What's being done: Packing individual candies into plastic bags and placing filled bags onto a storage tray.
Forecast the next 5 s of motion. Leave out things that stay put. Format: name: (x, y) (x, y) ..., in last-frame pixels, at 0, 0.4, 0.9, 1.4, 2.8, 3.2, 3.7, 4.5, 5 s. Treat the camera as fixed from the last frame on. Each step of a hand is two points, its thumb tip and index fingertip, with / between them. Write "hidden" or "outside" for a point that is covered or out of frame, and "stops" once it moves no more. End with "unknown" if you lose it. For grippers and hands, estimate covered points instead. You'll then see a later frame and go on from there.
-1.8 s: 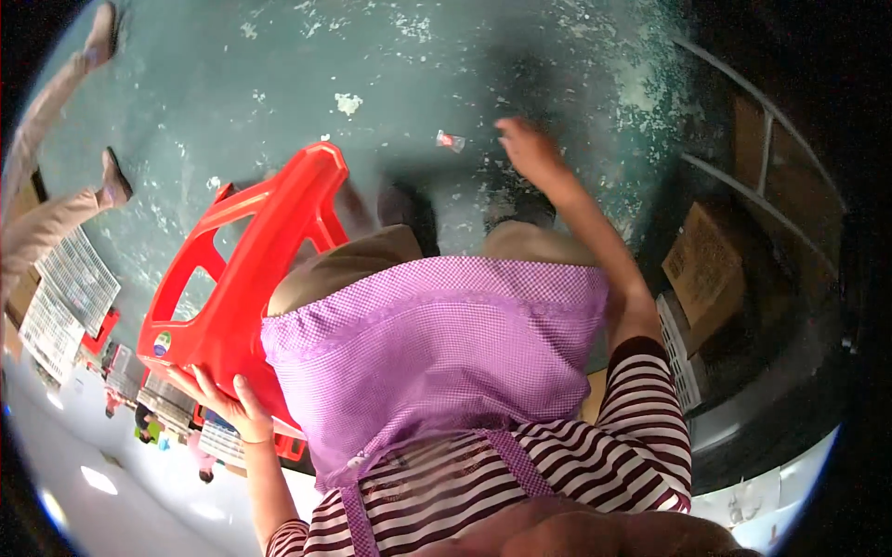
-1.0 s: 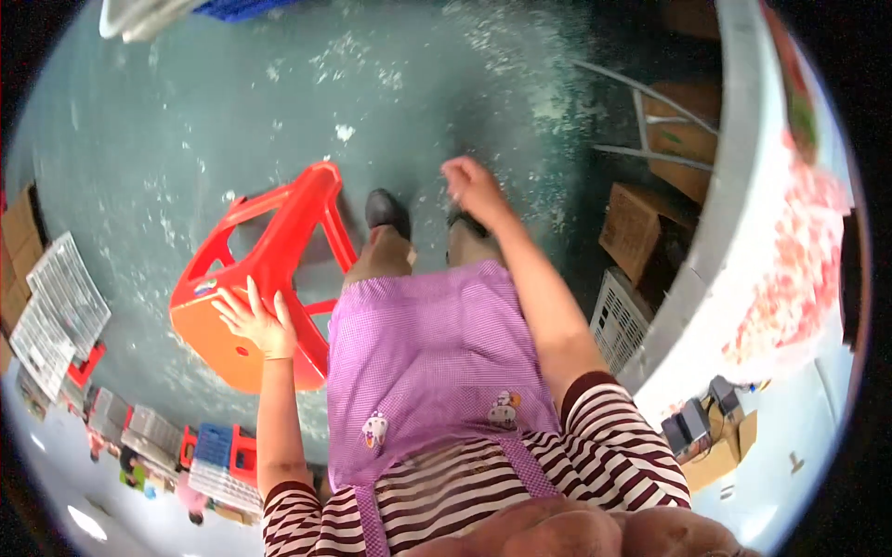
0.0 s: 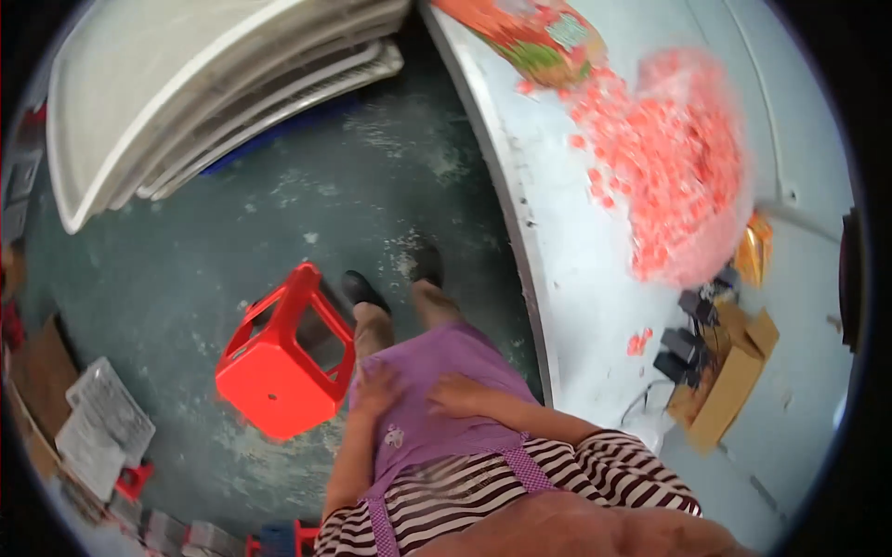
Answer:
red plastic stool: (286, 355) (286, 355) (286, 355) (286, 355) (286, 355) (286, 355) (286, 355) (314, 287) (281, 322)
left hand: (400, 383)/(392, 364) (427, 394)/(427, 382) (391, 380)/(388, 366) (336, 400)/(338, 396) (287, 344)/(283, 334) (327, 327)/(324, 311) (384, 318)/(369, 295) (327, 234)/(334, 231) (331, 264)/(333, 257)
right hand: (431, 413)/(427, 397) (435, 392)/(426, 379) (466, 357)/(462, 350) (499, 287)/(494, 283) (529, 259)/(519, 263) (553, 313)/(538, 310) (518, 277)/(514, 268) (326, 271)/(326, 270) (299, 294)/(299, 297)

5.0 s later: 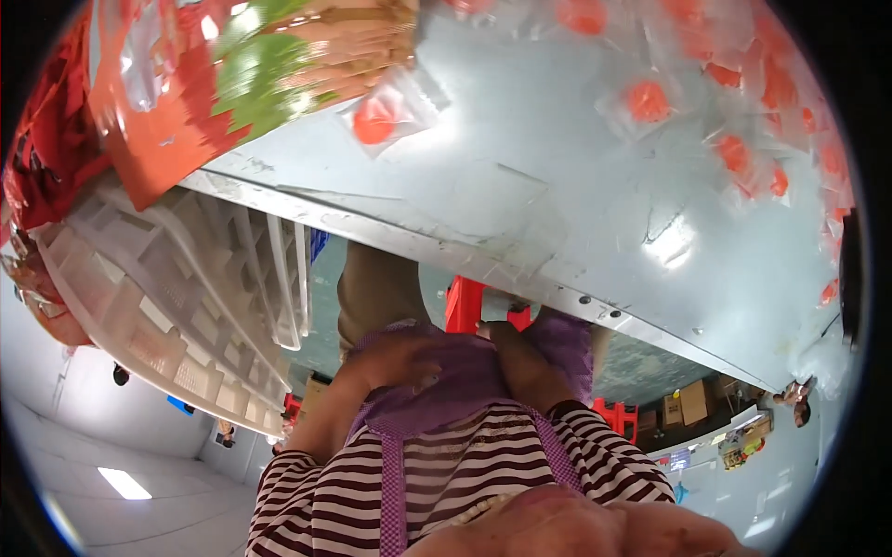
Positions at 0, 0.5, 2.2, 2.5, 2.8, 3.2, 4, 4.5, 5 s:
printed lychee candy pouch: (244, 77) (244, 77) (244, 77) (244, 77) (244, 77) outside (156, 33) (153, 45) (102, 96)
left hand: (436, 372)/(441, 345) (449, 363)/(448, 337) (484, 280)/(483, 254) (267, 76)/(178, 4) (311, 47)/outside (313, 54)/(257, 4) (315, 63)/(241, 8) (301, 76)/(203, 21) (276, 138)/(223, 99)
right hand: (460, 314)/(464, 309) (449, 316)/(450, 309) (460, 229)/(436, 208) (427, 307)/(400, 286) outside outside outside outside (176, 101)/(270, 71)

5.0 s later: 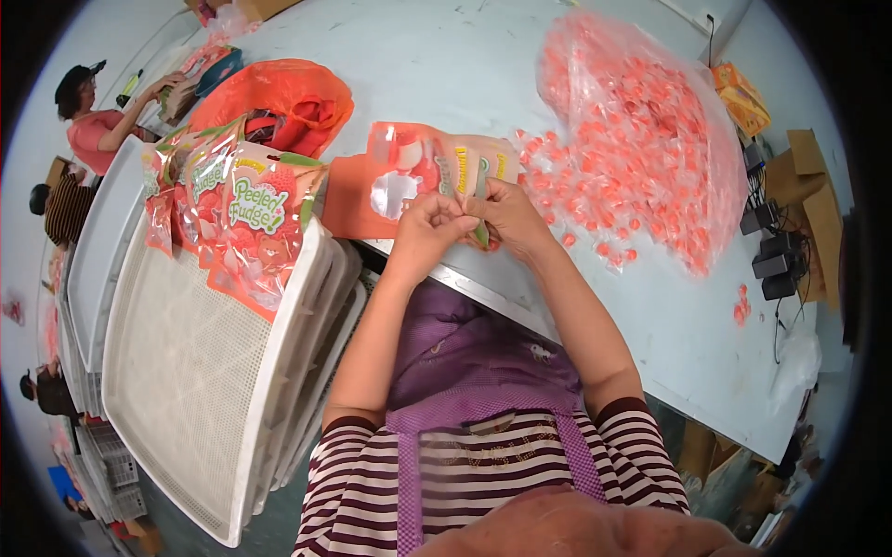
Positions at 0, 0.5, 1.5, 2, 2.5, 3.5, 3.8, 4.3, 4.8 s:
printed lychee candy pouch: (425, 174) (451, 181) (433, 187) (425, 164) (424, 157) (414, 154) (411, 149) (426, 161) (439, 163)
left hand: (477, 228)/(463, 211) (442, 232)/(438, 234) (434, 215)/(430, 213) (429, 178)/(421, 179) (427, 177)/(417, 177) (422, 171)/(398, 164) (415, 171)/(396, 161) (438, 187)/(430, 185) (452, 189)/(445, 187)
right hand: (458, 200)/(482, 211) (491, 235)/(518, 241) (482, 225)/(512, 177) (551, 241)/(546, 228) (545, 259)/(545, 245) (671, 338)/(681, 323) (671, 338)/(679, 329) (672, 344)/(679, 332) (677, 343)/(684, 331)

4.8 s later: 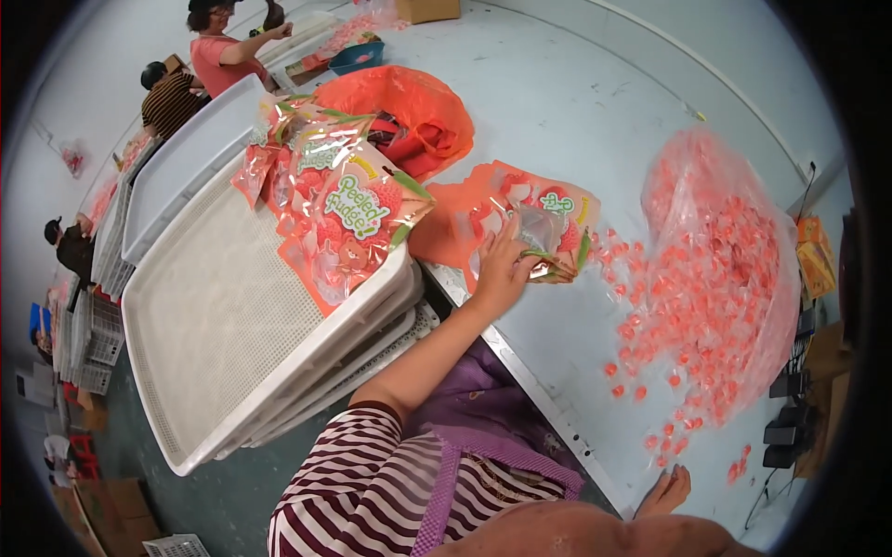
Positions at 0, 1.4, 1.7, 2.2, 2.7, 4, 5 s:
printed lychee candy pouch: (530, 231) (513, 219) stops
left hand: (531, 259)/(525, 255) (514, 239)/(504, 230) (514, 237)/(504, 228) (512, 236)/(504, 228) (510, 236)/(499, 221) (508, 235)/(501, 228) (513, 239)/(508, 232)
right hand: (665, 476)/(676, 467) (659, 474)/(671, 465) (655, 459)/(675, 450) (656, 463)/(677, 456) (647, 442)/(667, 434) (666, 417)/(685, 409) (619, 397)/(635, 383)

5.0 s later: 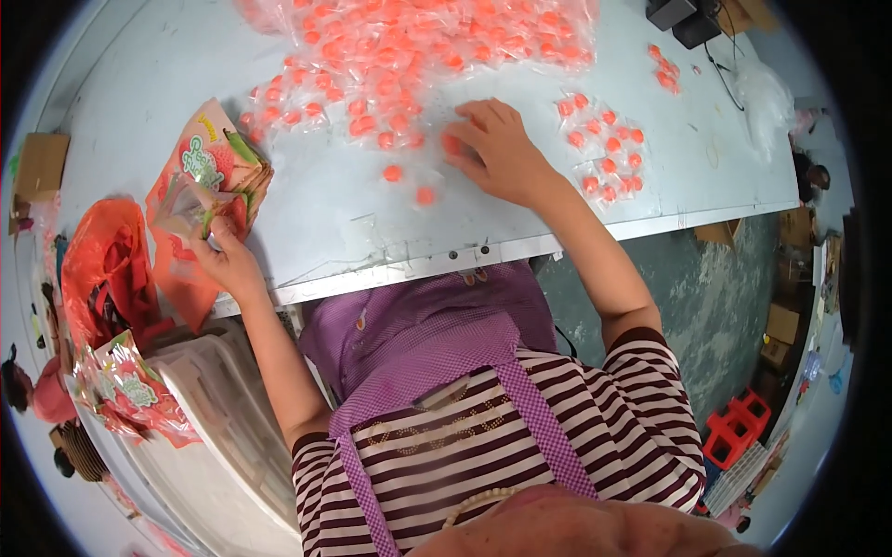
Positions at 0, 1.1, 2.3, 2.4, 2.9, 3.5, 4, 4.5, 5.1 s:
printed lychee candy pouch: (195, 209) (198, 214) (204, 228) (219, 227) (449, 222) (463, 222) (475, 209) (471, 202) (495, 211)
handful of wrapped red candies: (576, 120) (578, 110) hidden hidden (595, 132) (538, 166) (541, 169) (543, 156) (528, 192)
left hand: (212, 218)/(209, 215) (212, 224)/(206, 221) (217, 235)/(202, 229) (245, 254)/(230, 243) (479, 231)/(476, 207) (498, 212)/(498, 200) (511, 206)/(509, 193) (504, 184)/(503, 179) (485, 200)/(486, 203)
right hand: (458, 160)/(453, 131) (516, 165)/(522, 145) (511, 151)/(519, 132) (511, 152)/(524, 140) (602, 94)/(595, 109) (545, 133)/(522, 132) (528, 108)/(522, 137) (563, 123)/(530, 129) (596, 190)/(611, 129)

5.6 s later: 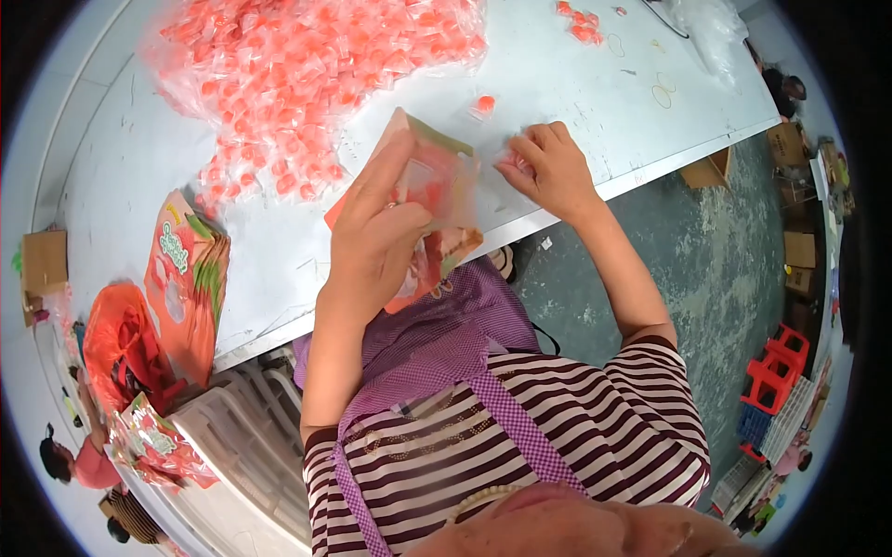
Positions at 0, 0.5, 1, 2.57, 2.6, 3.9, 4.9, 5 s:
printed lychee candy pouch: (415, 209) (418, 212) (413, 207) (416, 230) (414, 230) (247, 442) (243, 448) (249, 444)
handful of wrapped red candies: (517, 164) (524, 133) (476, 130) (426, 221) (424, 222) hidden hidden hidden
left hand: (425, 221)/(419, 219) (448, 205)/(451, 199) (444, 189)/(449, 179) (397, 247)/(393, 252) (396, 248)/(392, 252) (270, 458)/(271, 459) (261, 478)/(235, 464) (269, 468)/(248, 454)
right hand: (506, 172)/(511, 143) (548, 88)/(524, 92) (485, 77)/(471, 76) (485, 123)/(473, 110) (486, 125)/(475, 112) (268, 430)/(267, 441) (234, 419)/(222, 424) (235, 413)/(225, 419)

